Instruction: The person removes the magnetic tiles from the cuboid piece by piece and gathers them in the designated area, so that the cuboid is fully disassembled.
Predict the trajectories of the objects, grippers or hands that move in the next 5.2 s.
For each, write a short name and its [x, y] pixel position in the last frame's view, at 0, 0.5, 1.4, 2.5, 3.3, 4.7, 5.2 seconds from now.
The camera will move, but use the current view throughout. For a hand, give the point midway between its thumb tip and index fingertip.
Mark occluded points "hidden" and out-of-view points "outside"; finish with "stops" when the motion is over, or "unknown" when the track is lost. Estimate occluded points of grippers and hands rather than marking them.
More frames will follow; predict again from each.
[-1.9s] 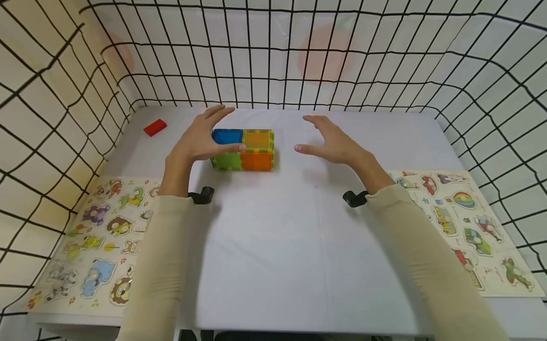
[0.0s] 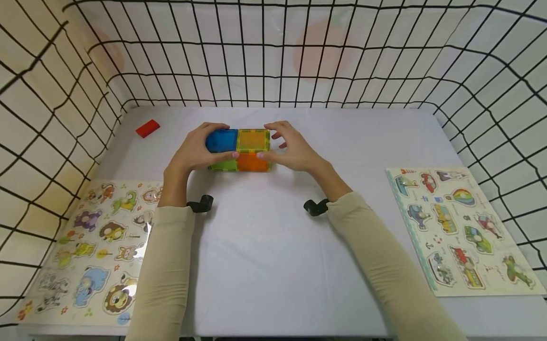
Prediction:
yellow square magnetic tile: [253, 140] [254, 139] [253, 139] [254, 140] [272, 132] [286, 129] [285, 126]
right hand: [265, 140] [259, 140] [256, 143] [258, 142] [275, 135] [290, 131] [289, 129]

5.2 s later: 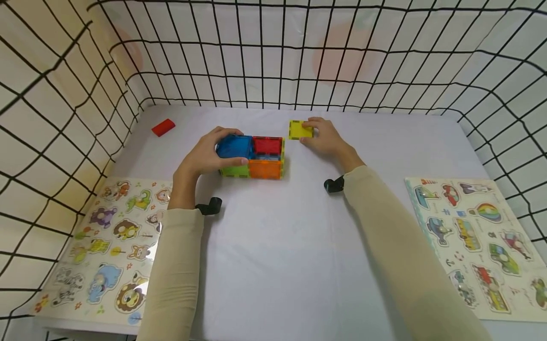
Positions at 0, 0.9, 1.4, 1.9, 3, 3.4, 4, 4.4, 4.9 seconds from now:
yellow square magnetic tile: [283, 157] [283, 157] [283, 157] [283, 157] [283, 157] [284, 157] [288, 156] [290, 156] [297, 153]
right hand: [305, 132] [307, 132] [301, 142] [298, 148] [287, 155] [286, 156] [290, 158] [292, 157] [297, 153]

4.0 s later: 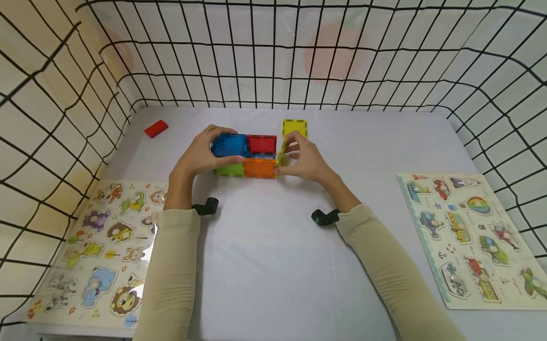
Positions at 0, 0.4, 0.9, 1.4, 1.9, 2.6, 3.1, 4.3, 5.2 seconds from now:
yellow square magnetic tile: [281, 154] [283, 155] [290, 151] [304, 143] [315, 135] [324, 132] stops
right hand: [283, 157] [285, 156] [290, 152] [304, 143] [317, 138] [325, 134] [324, 134] [324, 127] [295, 143]

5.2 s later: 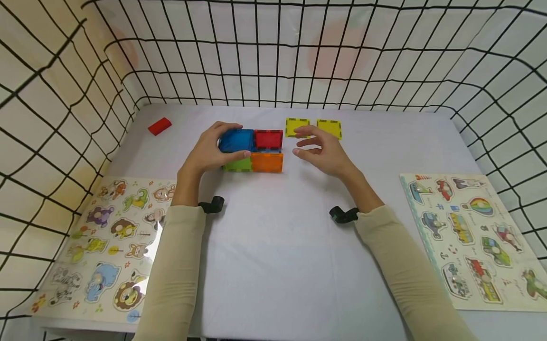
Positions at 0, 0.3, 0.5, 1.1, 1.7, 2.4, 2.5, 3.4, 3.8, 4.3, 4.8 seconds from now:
orange square magnetic tile: [267, 162] [267, 162] [267, 162] [267, 162] [267, 162] [269, 162] [270, 162] [294, 150] [311, 142] [332, 133] [349, 130]
right hand: [298, 142] [294, 146] [291, 149] [284, 152] [274, 156] [272, 159] [274, 159] [298, 146] [316, 136] [338, 127] [356, 124]

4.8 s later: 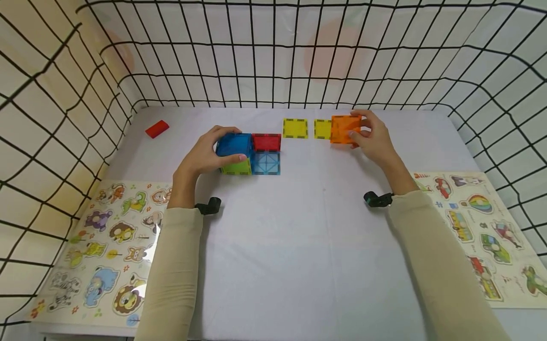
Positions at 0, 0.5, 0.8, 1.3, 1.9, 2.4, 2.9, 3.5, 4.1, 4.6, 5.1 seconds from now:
orange square magnetic tile: [345, 130] [360, 129] stops
right hand: [352, 124] [370, 120] [372, 122] [371, 125] [370, 126] [348, 123] [306, 137] [288, 143] [281, 143] [273, 143] [274, 144]

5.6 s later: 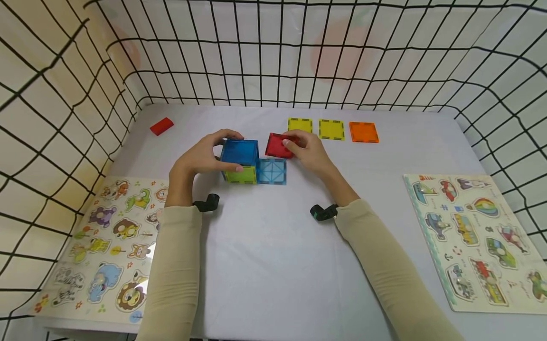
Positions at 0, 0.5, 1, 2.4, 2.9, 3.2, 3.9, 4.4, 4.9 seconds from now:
red square magnetic tile: [279, 146] [295, 144] [303, 147] [301, 155] stops
right hand: [287, 139] [302, 137] [309, 139] [301, 154] [303, 150] [294, 152] [274, 159] [269, 165] [266, 170]

